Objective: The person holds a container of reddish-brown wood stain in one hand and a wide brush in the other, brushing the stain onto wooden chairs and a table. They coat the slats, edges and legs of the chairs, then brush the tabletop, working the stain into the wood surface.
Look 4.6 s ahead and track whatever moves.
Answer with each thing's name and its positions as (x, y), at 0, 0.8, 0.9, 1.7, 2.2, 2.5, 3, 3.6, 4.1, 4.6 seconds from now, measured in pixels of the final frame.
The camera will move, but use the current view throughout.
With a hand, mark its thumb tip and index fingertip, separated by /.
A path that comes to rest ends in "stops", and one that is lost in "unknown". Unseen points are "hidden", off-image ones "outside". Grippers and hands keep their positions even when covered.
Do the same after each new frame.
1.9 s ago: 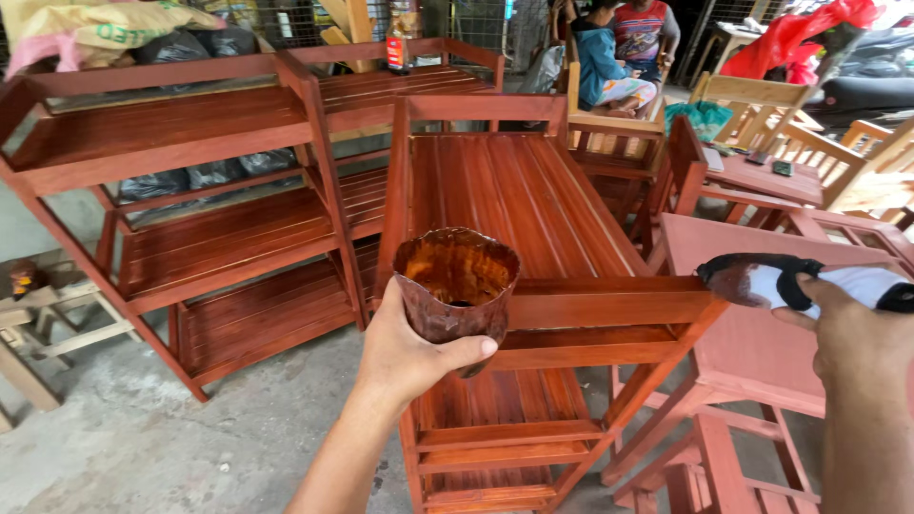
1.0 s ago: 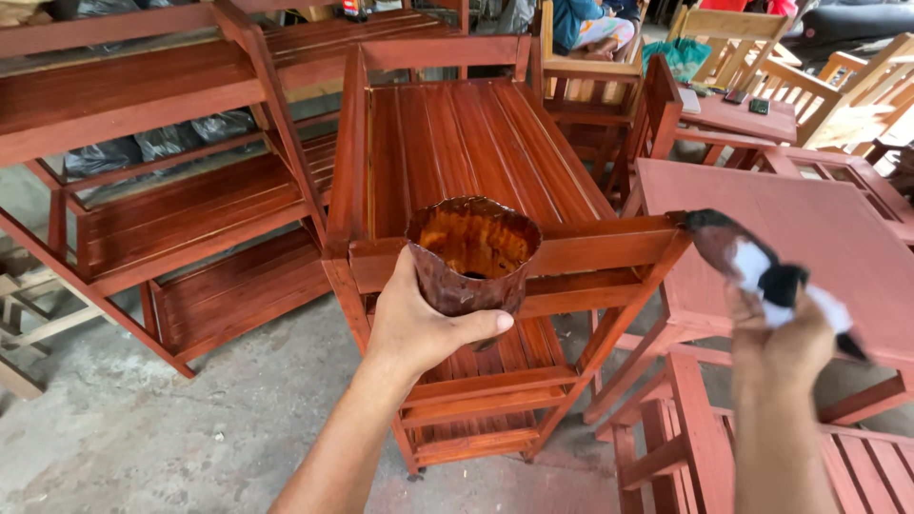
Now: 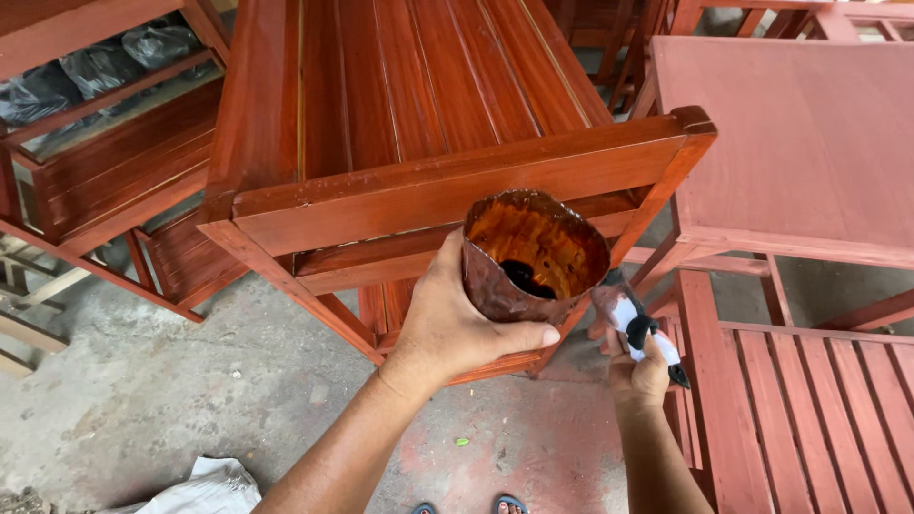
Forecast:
cut plastic container of wood stain: (533, 260) (530, 234) (532, 238) (504, 266) (429, 302) (385, 297) (334, 302) (339, 292) (350, 291) (335, 312)
black and white cloth stain applicator: (636, 327) (609, 289) (617, 280) (605, 296) (619, 301) (570, 322) (478, 341) (494, 355) (517, 366) (491, 361)
left hand: (551, 337)/(493, 236) (555, 308)/(498, 211) (555, 312)/(499, 213) (529, 342)/(466, 246) (467, 370)/(394, 278) (432, 353)/(356, 274) (387, 360)/(304, 284) (388, 351)/(307, 273) (395, 345)/(322, 273) (384, 363)/(310, 295)
right hand: (647, 315)/(643, 306) (597, 324)/(583, 310) (605, 311)/(589, 295) (606, 323)/(594, 312) (606, 305)/(609, 300) (564, 314)/(579, 309) (472, 329)/(485, 323) (490, 350)/(502, 340) (514, 359)/(522, 354) (471, 344)/(488, 337)

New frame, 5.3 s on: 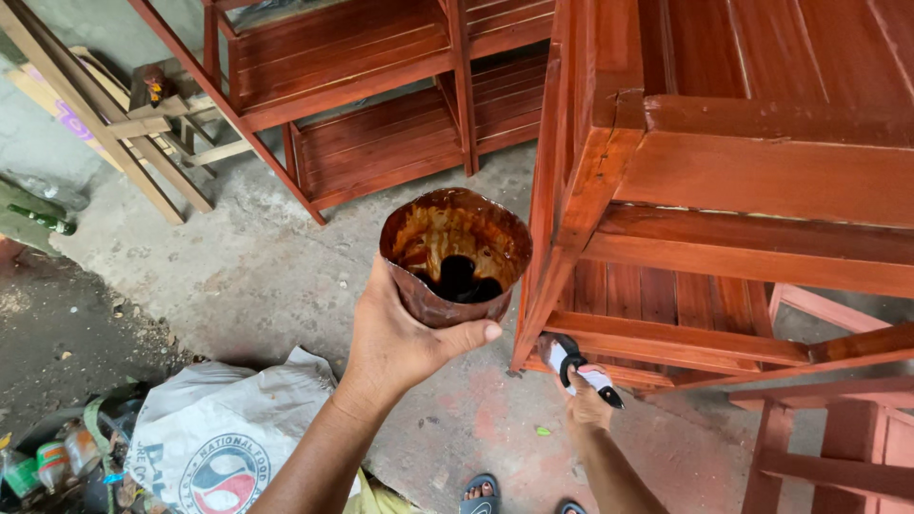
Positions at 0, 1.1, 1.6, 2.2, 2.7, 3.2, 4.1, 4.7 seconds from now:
cut plastic container of wood stain: (454, 258) (436, 252) (442, 248) (448, 242) (419, 227) (419, 217) (427, 215) (457, 205)
black and white cloth stain applicator: (577, 368) (570, 349) (580, 362) (568, 353) (589, 328) (732, 350) (607, 278) (541, 334)
left hand: (497, 329)/(432, 240) (483, 324)/(413, 227) (491, 317)/(420, 225) (497, 312)/(427, 219) (475, 293)/(406, 206) (480, 276)/(414, 200) (481, 266)/(409, 196) (506, 263)/(430, 196)
right hand: (566, 350)/(586, 351) (565, 321)/(584, 324) (573, 350)/(591, 351) (556, 344)/(566, 338) (581, 331)/(583, 326) (726, 353)/(726, 342) (607, 276)/(621, 270) (549, 344)/(540, 342)

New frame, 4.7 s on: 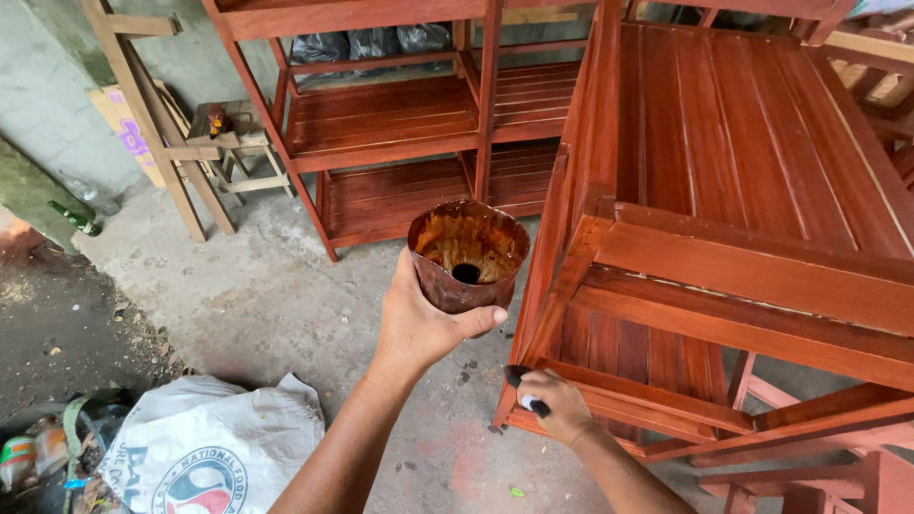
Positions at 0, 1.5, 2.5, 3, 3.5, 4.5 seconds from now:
cut plastic container of wood stain: (467, 257) (489, 237) (552, 207) (698, 240) (850, 352) outside
black and white cloth stain applicator: (526, 391) (580, 348) (755, 252) outside outside outside
left hand: (504, 312)/(445, 246) (520, 291)/(469, 223) (578, 284)/(533, 181) (719, 336)/(674, 204) (843, 449)/(816, 300) outside
right hand: (532, 402)/(524, 398) (591, 359)/(581, 348) (722, 246)/(756, 240) outside outside outside

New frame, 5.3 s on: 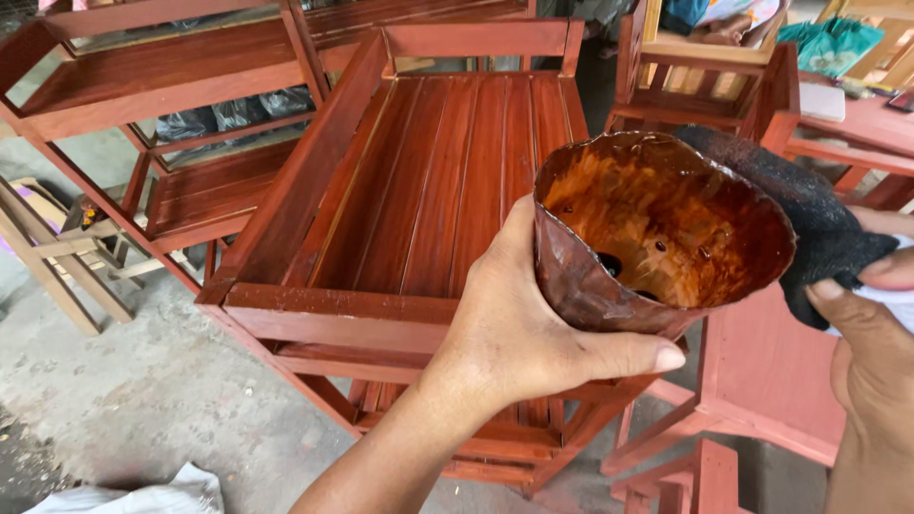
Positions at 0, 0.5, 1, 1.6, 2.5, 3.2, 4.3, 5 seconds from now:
cut plastic container of wood stain: (654, 237) (620, 207) (503, 208) (458, 190) (421, 163) (354, 202) (430, 104) (440, 89)
black and white cloth stain applicator: (825, 243) (793, 225) (723, 234) (600, 224) (544, 135) (441, 303) (536, 116) (544, 104)
left hand: (673, 352)/(592, 208) (644, 318)/(563, 177) (553, 301)/(451, 179) (531, 276)/(394, 161) (505, 217)/(355, 167) (458, 247)/(294, 217) (504, 149)/(375, 115) (510, 137)/(380, 99)
right hand: (815, 285)/(864, 283) (780, 262)/(830, 267) (728, 269)/(768, 268) (590, 228)/(602, 206) (533, 146)/(535, 135) (426, 324)/(427, 303) (531, 123)/(534, 116) (534, 120)/(534, 112)

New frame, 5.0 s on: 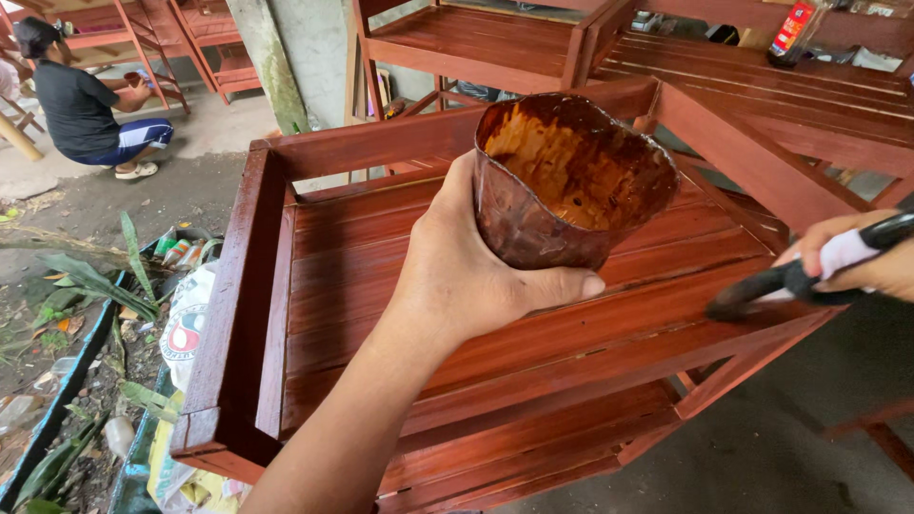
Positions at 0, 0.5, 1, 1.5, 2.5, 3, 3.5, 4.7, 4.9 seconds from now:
cut plastic container of wood stain: (568, 183) (511, 191) (425, 214) (409, 217) (477, 246) (506, 222) (532, 210) (628, 220) (689, 189)
black and white cloth stain applicator: (814, 271) (792, 273) (655, 335) (521, 376) (569, 362) (716, 336) (860, 294) (758, 361) (738, 377)
left hand: (597, 282)/(514, 155) (544, 295)/(460, 163) (448, 339)/(368, 179) (438, 329)/(357, 185) (492, 372)/(421, 206) (529, 318)/(464, 193) (560, 301)/(488, 190) (639, 317)/(570, 179) (694, 288)/(611, 149)
right hand: (782, 280)/(789, 271) (792, 298)/(770, 283) (652, 352)/(645, 351) (510, 376)/(497, 372) (548, 365)/(569, 345) (701, 340)/(722, 331) (834, 264)/(850, 273) (724, 369)/(743, 358) (699, 386)/(718, 376)

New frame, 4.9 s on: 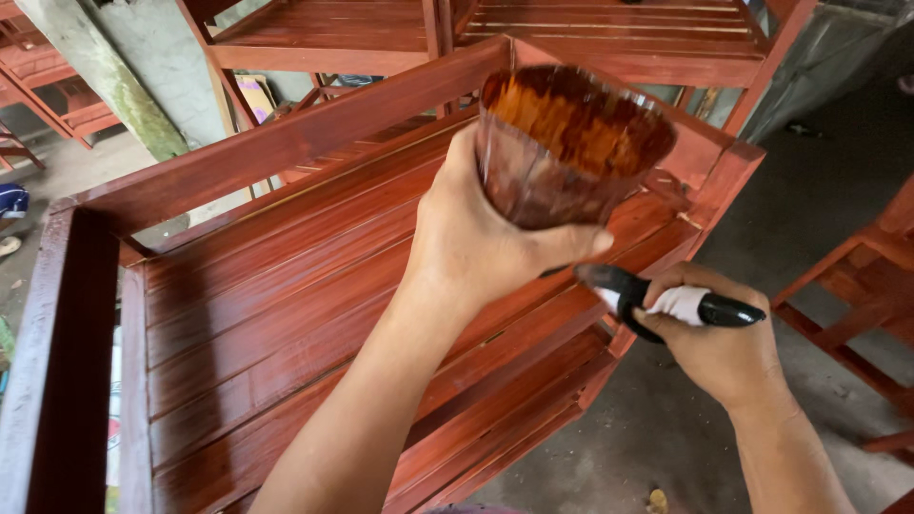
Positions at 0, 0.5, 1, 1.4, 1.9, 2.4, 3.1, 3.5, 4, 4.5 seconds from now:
cut plastic container of wood stain: (570, 147) (548, 165) (523, 176) (507, 118) (494, 152) (436, 163) (391, 201) (361, 194) (392, 191) (372, 189)
black and white cloth stain applicator: (661, 300) (803, 239) (764, 155) (706, 101) (646, 155) (605, 144) (532, 158) (527, 152) (564, 134) (587, 110)
left hand: (595, 240)/(494, 123) (576, 250)/(490, 139) (557, 265)/(457, 143) (570, 197)/(440, 110) (552, 228)/(409, 142) (502, 242)/(349, 175) (458, 251)/(327, 205) (432, 244)/(304, 199) (468, 242)/(325, 190) (444, 238)/(313, 186)
right hand: (632, 317)/(645, 304) (799, 253)/(795, 244) (806, 176)/(786, 162) (769, 113)/(745, 101) (660, 176)/(683, 173) (602, 163)/(627, 155) (528, 166)/(557, 151) (524, 163)/(553, 147) (573, 146)/(602, 134) (600, 134)/(629, 125)

